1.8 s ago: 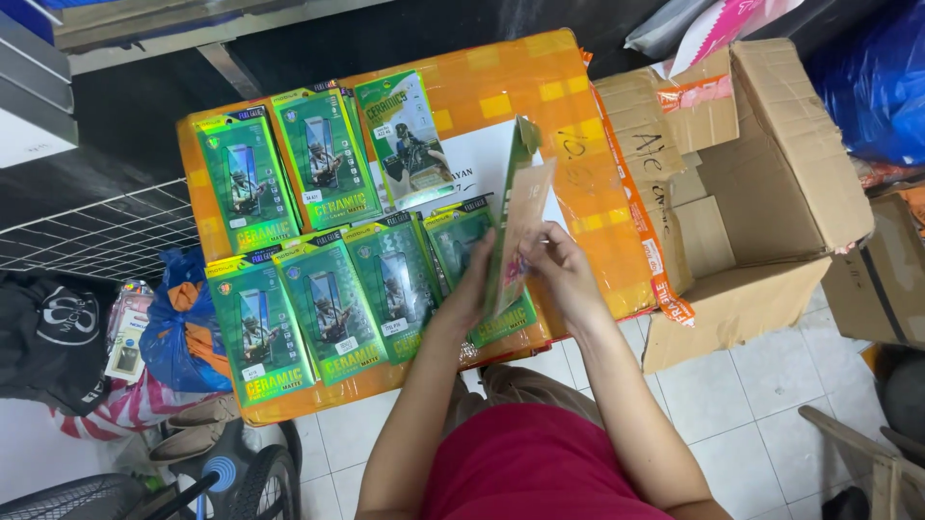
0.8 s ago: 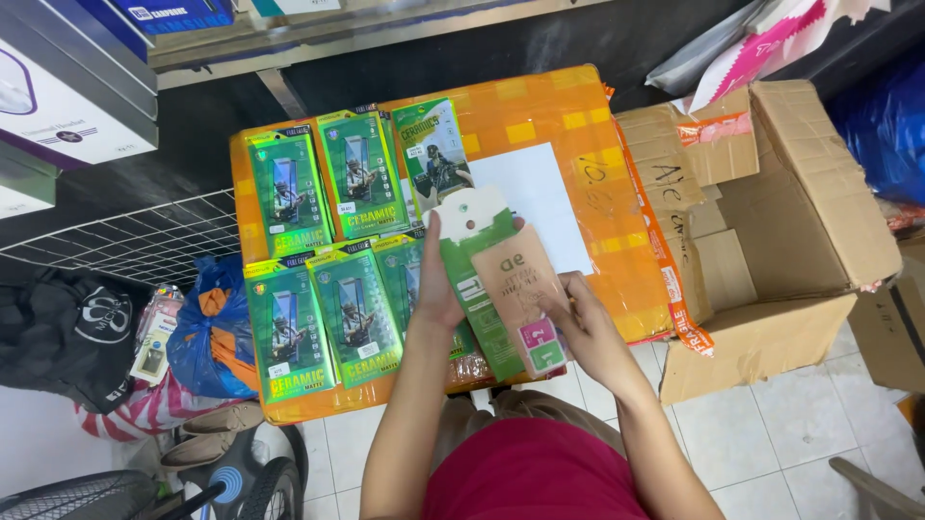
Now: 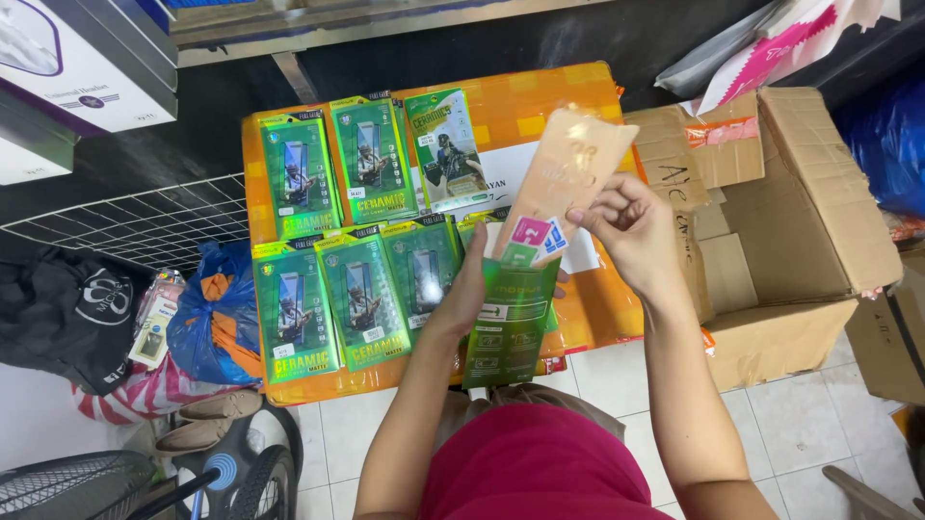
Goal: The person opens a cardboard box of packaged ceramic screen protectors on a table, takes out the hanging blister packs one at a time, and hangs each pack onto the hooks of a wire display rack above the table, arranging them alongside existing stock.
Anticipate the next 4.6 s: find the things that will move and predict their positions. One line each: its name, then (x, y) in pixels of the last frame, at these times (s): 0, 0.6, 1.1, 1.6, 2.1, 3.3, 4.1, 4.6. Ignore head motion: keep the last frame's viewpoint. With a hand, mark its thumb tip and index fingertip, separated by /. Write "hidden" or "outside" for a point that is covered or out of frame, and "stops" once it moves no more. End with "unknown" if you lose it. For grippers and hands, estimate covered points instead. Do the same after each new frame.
green ceramic screen protector pack: (513, 306) (529, 310) (534, 333) (532, 345) (525, 351) (522, 337) (506, 321) (503, 329)
peach screen protector in clear sleeve: (567, 188) (534, 245) hidden hidden hidden hidden hidden hidden
left hand: (476, 222)/(554, 256) (491, 222)/(571, 242) (481, 218)/(572, 222) (486, 215)/(568, 235) (486, 216)/(564, 237) (525, 253)/(551, 231) (511, 250)/(538, 256) (482, 234)/(557, 275)
right hand: (578, 214)/(586, 190) (584, 221)/(570, 206) (570, 250)/(562, 231) (565, 271)/(546, 255) (559, 285)/(536, 264) (542, 267)/(531, 263) (544, 255)/(535, 252) (545, 262)/(540, 255)

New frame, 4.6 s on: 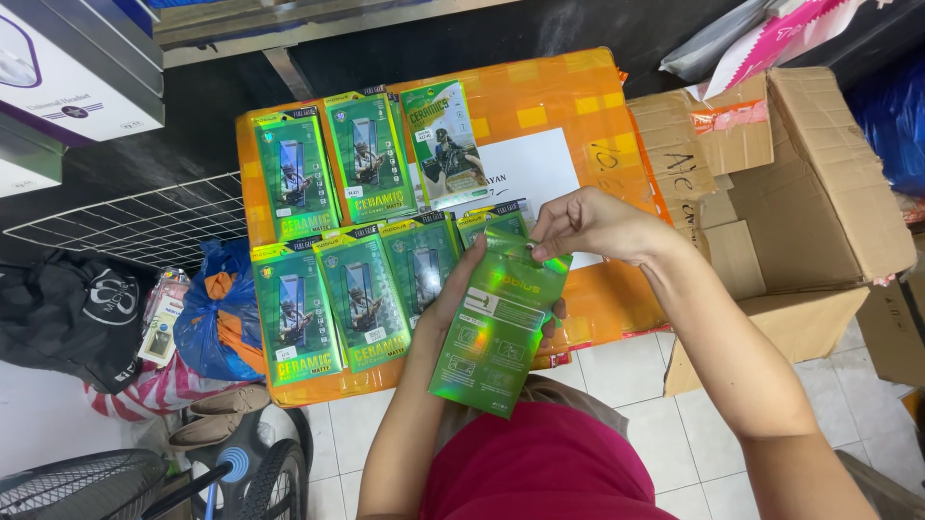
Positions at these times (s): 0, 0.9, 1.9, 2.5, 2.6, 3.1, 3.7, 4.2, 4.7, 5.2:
green ceramic screen protector pack: (499, 325) (496, 312) (500, 232) (517, 207) (511, 208) (486, 222) (589, 34) hidden hidden hidden
left hand: (476, 228)/(553, 269) (474, 243)/(554, 275) (459, 191)/(442, 160) (494, 275)/(469, 212) (489, 271)/(462, 213) (472, 274)/(443, 231) (526, 148)/(487, 61) unknown
right hand: (541, 256)/(536, 248) (542, 258)/(528, 228) (532, 286)/(534, 241) (551, 249)/(550, 219) (545, 256)/(549, 222) (527, 267)/(532, 231) (627, 141)/(654, 79) unknown

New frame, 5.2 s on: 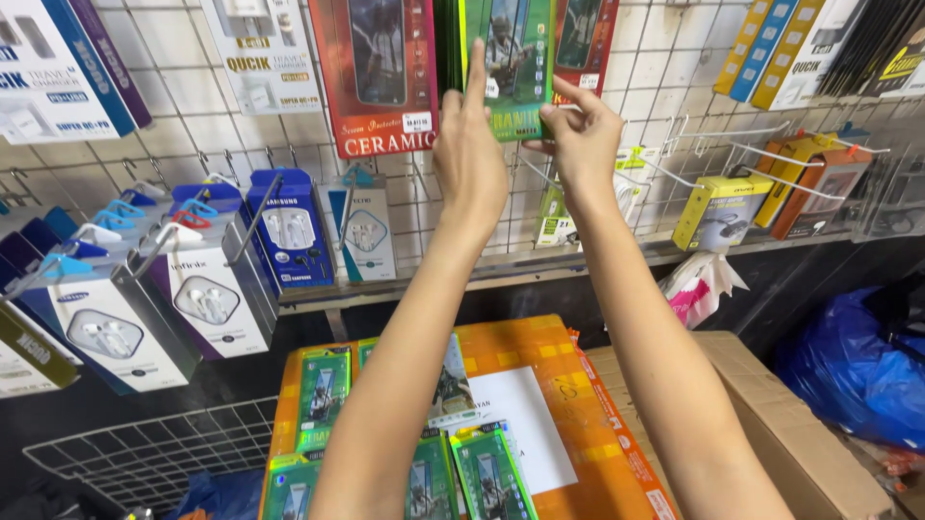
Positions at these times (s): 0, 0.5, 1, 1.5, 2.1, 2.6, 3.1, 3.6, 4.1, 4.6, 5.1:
green ceramic screen protector pack: (506, 51) (501, 69) (499, 54) (495, 42) (497, 47) (488, 94) hidden hidden hidden hidden hidden
green ceramic screen protector pack: (491, 477) (491, 477) (491, 477) (491, 477) (491, 477) (491, 477) (491, 477) (491, 477) (500, 400) (498, 367) (521, 236)
left hand: (473, 123)/(473, 39) (476, 93)/(468, 50) (495, 94)/(464, 34) (489, 83)/(462, 23) (488, 84)/(467, 24) (508, 150)/(462, 97) (500, 342)/(481, 317) (492, 453)/(463, 428) (517, 461)/(480, 433) (488, 432)/(468, 387) (498, 353)/(487, 310)
right hand: (546, 105)/(549, 75) (531, 77)/(535, 56) (524, 72)/(533, 59) (521, 54)/(531, 62) (523, 56)/(533, 60) (513, 99)/(524, 100) (552, 341)/(553, 347) (536, 439)/(545, 430) (509, 437)/(527, 422) (527, 420)/(532, 391) (563, 345)/(569, 311)

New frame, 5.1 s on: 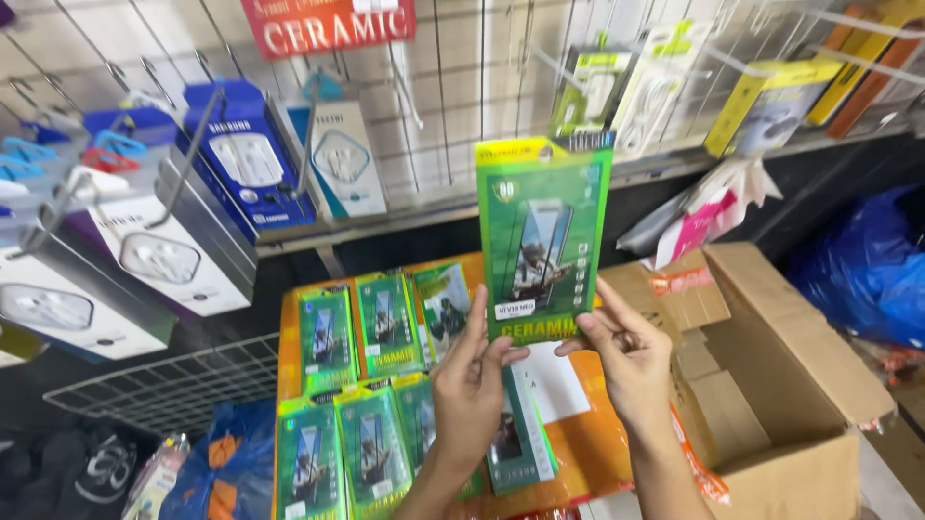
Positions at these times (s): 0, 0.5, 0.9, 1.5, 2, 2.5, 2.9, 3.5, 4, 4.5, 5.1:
green ceramic screen protector pack: (542, 243) outside outside outside outside hidden hidden hidden hidden outside hidden
teal and white screen protector pack: (520, 433) (520, 433) (520, 433) (520, 433) (520, 433) (520, 433) (520, 433) (492, 394) (497, 355) (642, 100) outside
left hand: (502, 341)/(487, 288) outside outside outside outside (526, 89)/(530, 79) (473, 371)/(459, 342) (486, 428)/(472, 410) (489, 414)/(464, 376) (533, 260)/(512, 198) outside
right hand: (583, 322)/(590, 276) outside outside outside outside (573, 36)/(571, 61) (542, 334)/(533, 323) (526, 415)/(529, 394) (533, 407)/(537, 357) (646, 236)/(696, 178) outside

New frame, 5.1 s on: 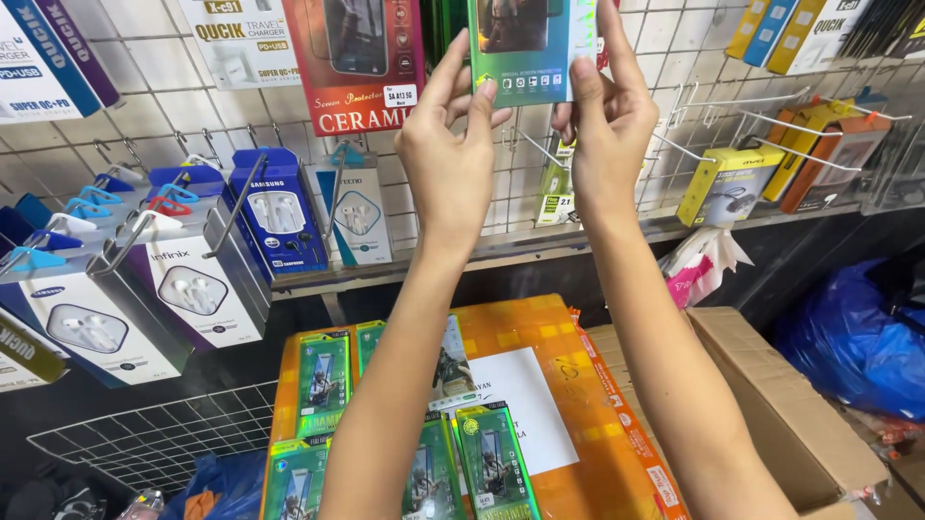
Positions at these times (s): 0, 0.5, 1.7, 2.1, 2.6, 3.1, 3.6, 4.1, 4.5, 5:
teal and white screen protector pack: (532, 22) (521, 36) hidden hidden hidden hidden hidden (450, 105) hidden hidden
green ceramic screen protector pack: (494, 462) (494, 462) (494, 462) (494, 462) (488, 435) (484, 432) (493, 317) (529, 134) (510, 65) (505, 67)
left hand: (492, 86)/(464, 29) (484, 102)/(458, 52) (504, 192)/(510, 171) (463, 400)/(452, 368) (499, 480)/(466, 450) (500, 483)/(467, 449) (492, 413)/(456, 356) (497, 222)/(459, 155) (489, 118)/(445, 45) (484, 113)/(444, 41)
right hand: (575, 63)/(606, 9) (560, 81)/(588, 25) unknown

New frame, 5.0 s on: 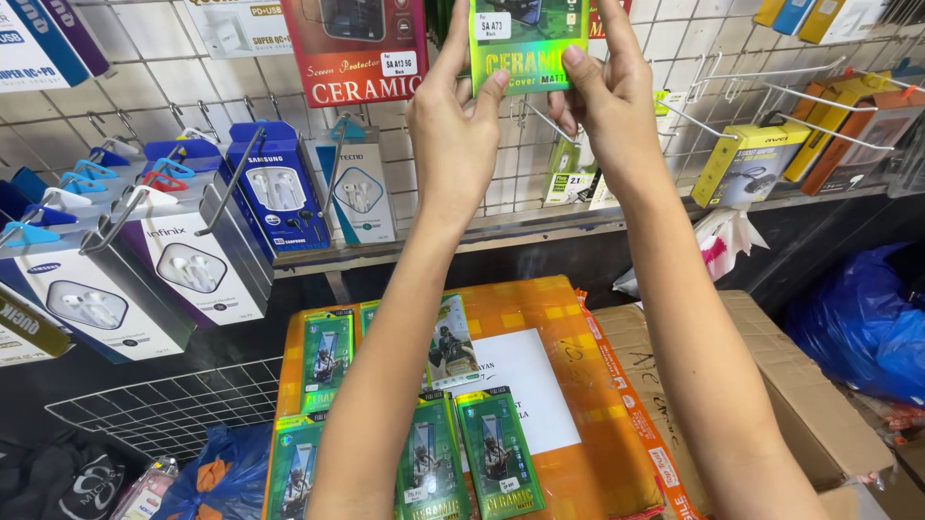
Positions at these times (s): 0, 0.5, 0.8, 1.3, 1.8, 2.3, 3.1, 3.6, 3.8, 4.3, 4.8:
green ceramic screen protector pack: (529, 22) (508, 35) hidden hidden hidden hidden hidden (453, 37) hidden hidden hidden
green ceramic screen protector pack: (499, 452) (499, 452) (499, 452) (499, 452) (481, 409) (480, 389) (511, 308) (548, 65) (540, 16) (526, 5) (493, 21)
left hand: (502, 78)/outside (480, 63)/(467, 3) (491, 123)/(465, 69) (473, 345)/(474, 322) (475, 442)/(458, 418) (474, 429)/(454, 396) (505, 403)/(465, 342) (525, 189)/(455, 81) (527, 102)/outside (519, 86)/outside (461, 108)/(435, 4)
right hand: (566, 51)/outside (539, 37)/(554, 20) (534, 71)/(541, 95) (510, 333)/(504, 324) (504, 444)/(516, 405) (511, 423)/(515, 387) (546, 386)/(561, 343) (610, 153)/(634, 87) (603, 60)/outside (586, 48)/outside (531, 55)/(544, 22)

